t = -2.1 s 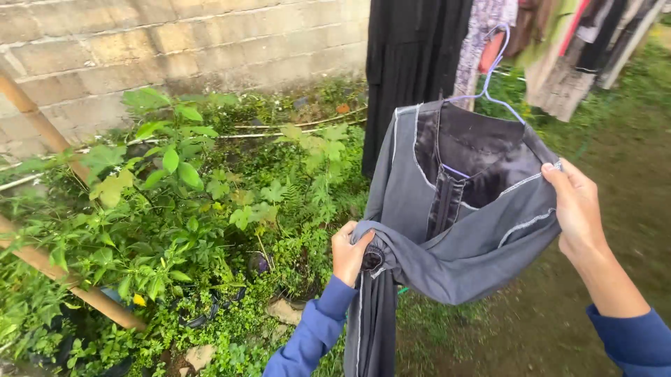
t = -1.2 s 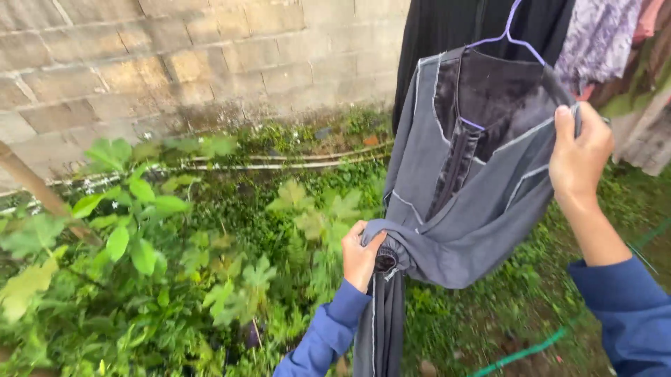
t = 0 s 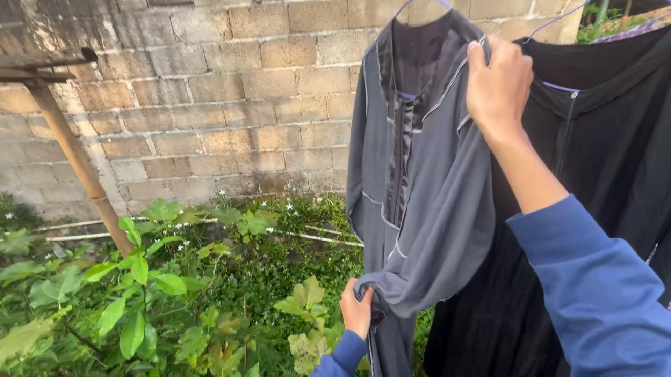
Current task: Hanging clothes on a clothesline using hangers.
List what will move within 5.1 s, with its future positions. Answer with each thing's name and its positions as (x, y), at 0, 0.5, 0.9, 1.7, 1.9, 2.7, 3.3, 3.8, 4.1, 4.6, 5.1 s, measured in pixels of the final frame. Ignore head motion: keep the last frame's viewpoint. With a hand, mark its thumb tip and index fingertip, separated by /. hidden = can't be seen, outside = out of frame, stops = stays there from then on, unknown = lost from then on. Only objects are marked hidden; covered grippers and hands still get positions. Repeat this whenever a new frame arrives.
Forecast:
gray dress on a purple hanger: (419, 183) (383, 177) (378, 187) (433, 165) (433, 165) hidden hidden hidden hidden hidden hidden
left hand: (371, 289)/(361, 284) (389, 302)/(381, 294) (400, 333)/(391, 318) outside outside unknown

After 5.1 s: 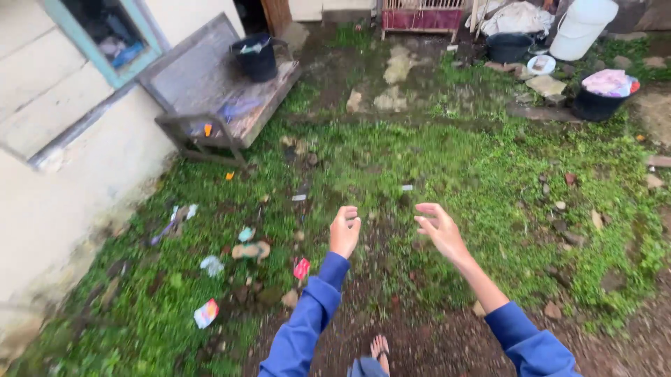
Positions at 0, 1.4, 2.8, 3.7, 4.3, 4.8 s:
left hand: (357, 218)/(353, 208) (351, 43)/(349, 41) (293, 2)/(290, 1) (244, 19)/(241, 18) (248, 51)/(246, 52) (256, 63)/(255, 66)
right hand: (420, 217)/(417, 206) (394, 29)/(397, 29) outside outside (247, 32)/(242, 33) (258, 58)/(247, 56)

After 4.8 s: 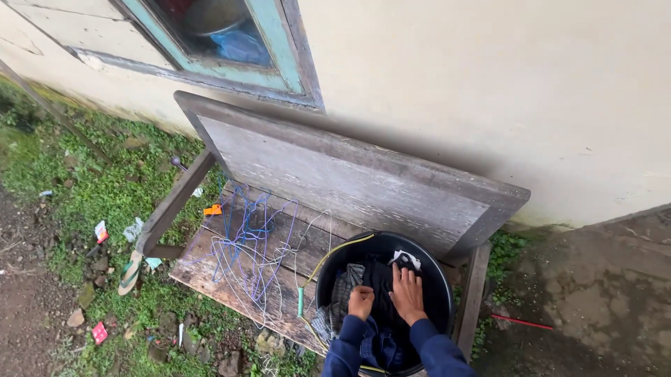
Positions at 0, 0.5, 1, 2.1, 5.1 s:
black pleated pants: (388, 291) (394, 292) (386, 296) (342, 272) (289, 309)
left hand: (375, 288)/(371, 284) (374, 275)/(343, 274) (374, 280)/(366, 286) (305, 292)/(295, 287) (285, 314)/(284, 315)
right hand: (392, 293)/(395, 266) (385, 333)/(376, 312) (397, 318)/(392, 310) (386, 245)/(374, 231) (254, 228)/(251, 227)

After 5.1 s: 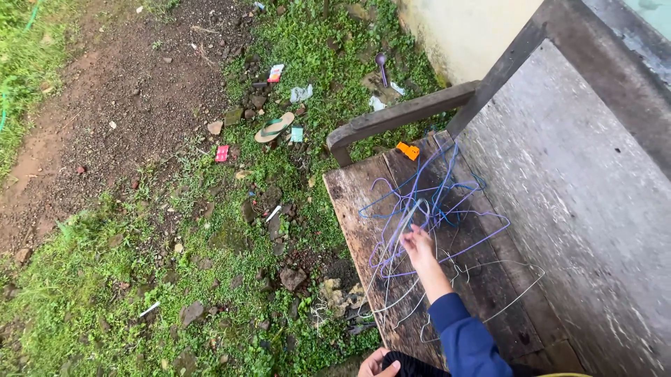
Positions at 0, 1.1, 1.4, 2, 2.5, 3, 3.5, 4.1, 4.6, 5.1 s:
black pleated pants: (411, 368) (418, 364) (470, 351) (559, 308) (556, 299) (594, 323) outside outside outside outside
purple wire hanger: (404, 225) (409, 211) (448, 209) outside outside outside outside outside outside outside
left hand: (399, 361)/(395, 357) (404, 343)/(403, 337) (430, 317)/(425, 305) (506, 186)/(522, 208) (567, 212)/(552, 202) (622, 260)/(620, 238) outside outside outside outside
right hand: (414, 229)/(412, 226) (417, 249)/(414, 246) (509, 250)/(502, 245) outside outside outside outside outside outside outside

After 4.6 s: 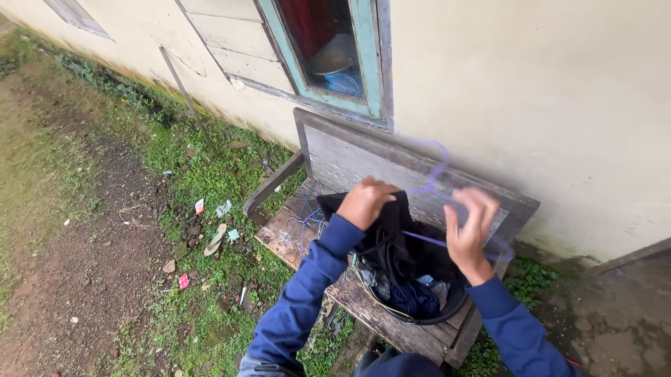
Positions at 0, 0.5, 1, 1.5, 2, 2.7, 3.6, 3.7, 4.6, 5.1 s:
black pleated pants: (386, 232) (375, 224) (399, 227) (405, 220) (398, 211) hidden (200, 187) (171, 208) (113, 229) (79, 220)
purple wire hanger: (430, 207) (410, 180) (365, 180) (390, 176) (375, 140) hidden hidden hidden outside outside
left hand: (392, 199)/(396, 191) (357, 178)/(357, 169) (328, 188)/(329, 179) (358, 191)/(359, 181) (341, 151)/(337, 143) (271, 192)/(261, 173) (136, 288)/(126, 282) (145, 298)/(131, 293) (66, 360)/(75, 352) (30, 356)/(26, 355)
right hand: (443, 208)/(451, 203) (400, 241)/(408, 229) (477, 220)/(480, 202) (456, 174)/(454, 166) (427, 144)/(432, 145) unknown

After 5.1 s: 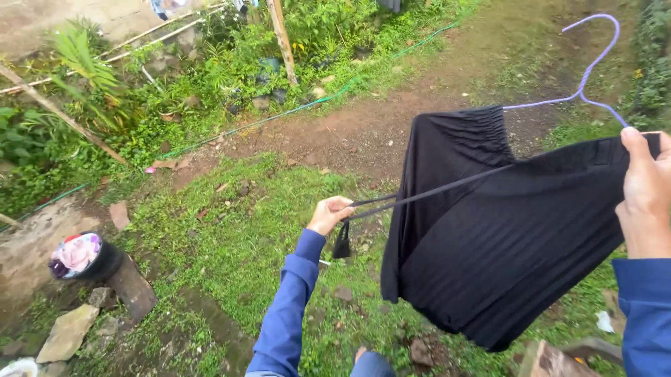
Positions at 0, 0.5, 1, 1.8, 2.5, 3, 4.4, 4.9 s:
black pleated pants: (503, 225) (472, 163) (448, 114) (443, 55) (430, 51) (438, 38) outside outside
purple wire hanger: (577, 103) (520, 69) (480, 44) outside outside outside outside outside
left hand: (351, 208)/(351, 204) (362, 148)/(363, 146) (381, 126)/(380, 125) (391, 12)/(400, 18) (422, 42)/(423, 47) (401, 19)/(400, 20) outside outside
right hand: (628, 134)/(631, 141) (557, 89)/(556, 95) (508, 55)/(508, 59) (488, 1)/(487, 5) outside outside outside outside

